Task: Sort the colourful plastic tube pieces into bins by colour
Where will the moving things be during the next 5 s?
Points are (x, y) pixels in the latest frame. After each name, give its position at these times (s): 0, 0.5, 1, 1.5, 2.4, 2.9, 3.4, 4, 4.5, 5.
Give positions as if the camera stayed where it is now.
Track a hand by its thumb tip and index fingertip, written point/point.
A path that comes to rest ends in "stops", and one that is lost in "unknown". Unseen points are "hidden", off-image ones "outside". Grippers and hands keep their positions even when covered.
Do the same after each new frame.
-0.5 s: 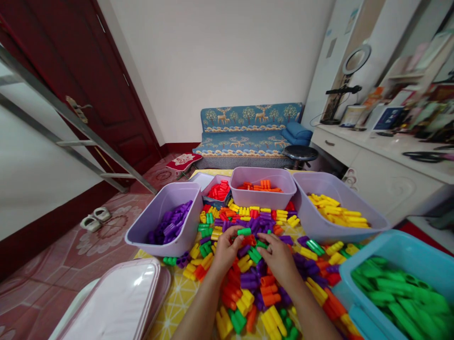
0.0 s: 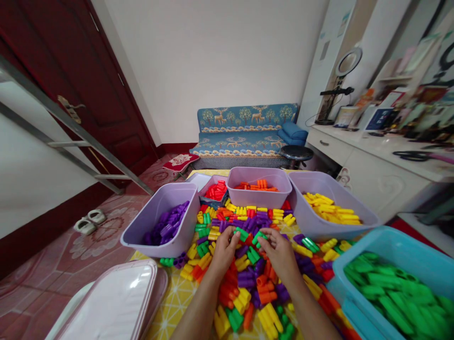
green tube piece: (242, 233) (244, 236) (243, 238) (242, 246) hidden hidden hidden hidden hidden hidden
green tube piece: (259, 238) (292, 223) hidden hidden hidden hidden hidden hidden hidden hidden
purple tube piece: hidden hidden hidden hidden (247, 228) (241, 238) hidden hidden hidden hidden
left hand: (240, 233)/(241, 238) (242, 236)/(243, 234) (240, 234)/(242, 230) (239, 232)/(243, 241) (254, 239)/(252, 221) (255, 242)/(250, 220) (191, 213)/(166, 209) (226, 235)/(230, 220) (243, 233)/(244, 223) (254, 244)/(254, 233)
right hand: (260, 237)/(260, 233) (294, 227)/(294, 220) (251, 246)/(252, 241) (253, 242)/(251, 245) (257, 242)/(254, 222) (255, 242)/(255, 224) (254, 244)/(254, 226) (254, 245)/(254, 227) (252, 241)/(251, 228) (259, 237)/(259, 231)

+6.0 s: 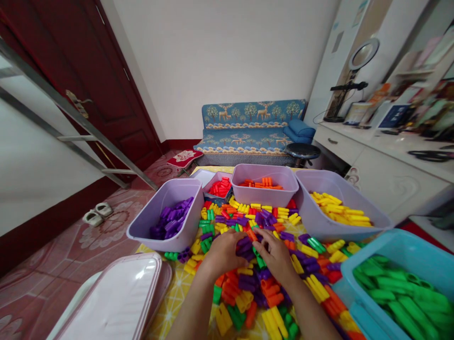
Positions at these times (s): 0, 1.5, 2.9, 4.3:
orange tube piece: (253, 235) (257, 234) (268, 194) hidden
left hand: (246, 264)/(248, 237) (250, 248)/(255, 225) (245, 223)/(246, 218) (243, 223)/(244, 219)
right hand: (257, 241)/(253, 231) (264, 236)/(262, 231) (275, 209)/(274, 200) (270, 219)/(269, 211)

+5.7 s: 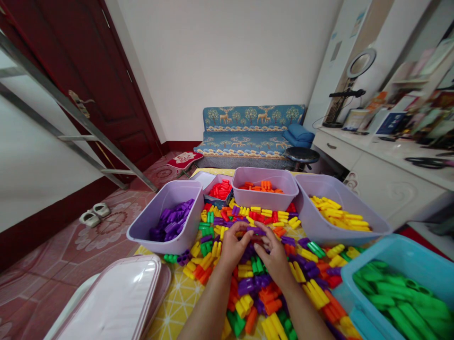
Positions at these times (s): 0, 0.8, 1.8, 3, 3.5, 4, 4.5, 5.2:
yellow tube piece: hidden hidden (251, 234) (253, 238) (359, 224) hidden hidden hidden
yellow tube piece: hidden hidden hidden hidden (223, 233) (225, 232) (253, 235) (268, 235)
left hand: (252, 232)/(251, 229) (239, 234)/(237, 221) (258, 240)/(256, 232) (250, 247)/(252, 222) (252, 247)/(257, 235) (227, 236)/(224, 224) (253, 240)/(256, 234) (252, 241)/(254, 238)
right hand: (256, 244)/(257, 223) (255, 242)/(253, 234) (265, 237)/(263, 231) (260, 241)/(255, 236) (288, 224)/(285, 218) (266, 239)/(262, 236) (258, 243)/(256, 230) (272, 238)/(272, 233)

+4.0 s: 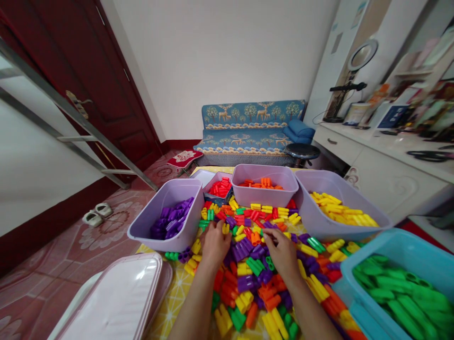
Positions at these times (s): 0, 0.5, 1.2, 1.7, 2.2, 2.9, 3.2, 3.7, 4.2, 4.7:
yellow tube piece: (226, 229) (253, 231) (268, 231) (390, 215) hidden hidden hidden hidden hidden hidden
orange tube piece: hidden hidden hidden hidden (254, 262) (252, 230) (250, 226) (243, 225) (247, 228) (248, 230)
left hand: (227, 232)/(224, 221) (253, 236)/(256, 230) (252, 237)/(254, 234) (251, 237)/(253, 233) (243, 227)/(250, 229) (255, 242)/(256, 222) (257, 238)/(252, 227) (253, 232)/(254, 235) (258, 239)/(255, 227) (252, 236)/(258, 228)
right hand: (266, 235)/(262, 232) (259, 239)/(256, 227) (272, 234)/(272, 229) (286, 248)/(279, 240) (256, 269)/(251, 246) (258, 239)/(258, 222) (260, 238)/(259, 224) (260, 239)/(256, 229) (259, 243)/(256, 228) (261, 239)/(259, 225)

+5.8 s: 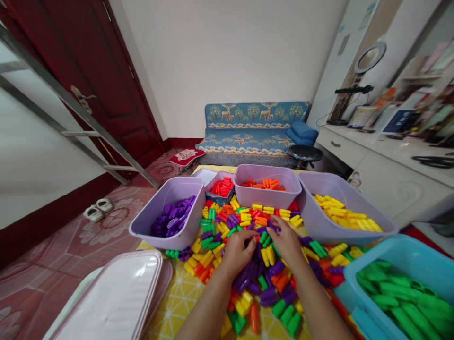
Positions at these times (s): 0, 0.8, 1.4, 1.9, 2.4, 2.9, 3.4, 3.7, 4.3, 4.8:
orange tube piece: hidden (259, 233) (258, 181) hidden hidden hidden hidden hidden hidden hidden
yellow tube piece: (268, 255) (268, 255) (268, 255) (267, 256) (252, 229) (258, 235) (340, 202) hidden hidden hidden
yellow tube piece: hidden hidden hidden hidden hidden hidden hidden hidden (243, 228) (264, 237)
left hand: (255, 239)/(262, 235) (252, 241)/(256, 228) (247, 237)/(254, 228) (249, 236)/(255, 227) (252, 233)/(254, 223) (255, 236)/(254, 227) (251, 232)/(255, 228) (246, 233)/(245, 219) (246, 239)/(245, 216) (252, 235)/(256, 226)
right hand: (269, 227)/(269, 216) (259, 235)/(254, 230) (280, 210)/(281, 200) (269, 262)/(264, 246) (257, 239)/(258, 227) (259, 243)/(260, 233) (306, 216)/(306, 209) (268, 229)/(267, 220) (247, 233)/(241, 223) (264, 242)/(261, 234)

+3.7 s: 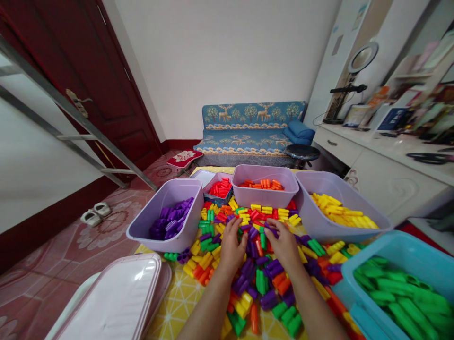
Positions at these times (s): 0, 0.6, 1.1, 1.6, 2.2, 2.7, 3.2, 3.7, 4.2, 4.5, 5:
yellow tube piece: hidden (242, 229) (262, 237) hidden hidden hidden hidden hidden hidden hidden hidden
purple tube piece: hidden hidden hidden hidden (257, 238) (253, 244) (241, 234) (243, 237) (253, 236) (237, 219) hidden
left hand: (244, 234)/(243, 219) (244, 240)/(243, 217) (251, 235)/(254, 226) (251, 236)/(256, 231) (259, 245)/(259, 230) (260, 249)/(262, 238) (244, 229)/(248, 229) (247, 232)/(250, 232) (256, 238)/(257, 233) (236, 222)/(235, 217) (244, 240)/(239, 213)
right hand: (266, 228)/(266, 220) (246, 233)/(239, 224) (263, 242)/(259, 234) (279, 230)/(278, 224) (266, 241)/(265, 232) (267, 234)/(266, 230) (258, 240)/(257, 232) (271, 234)/(269, 232) (264, 237)/(261, 234) stops

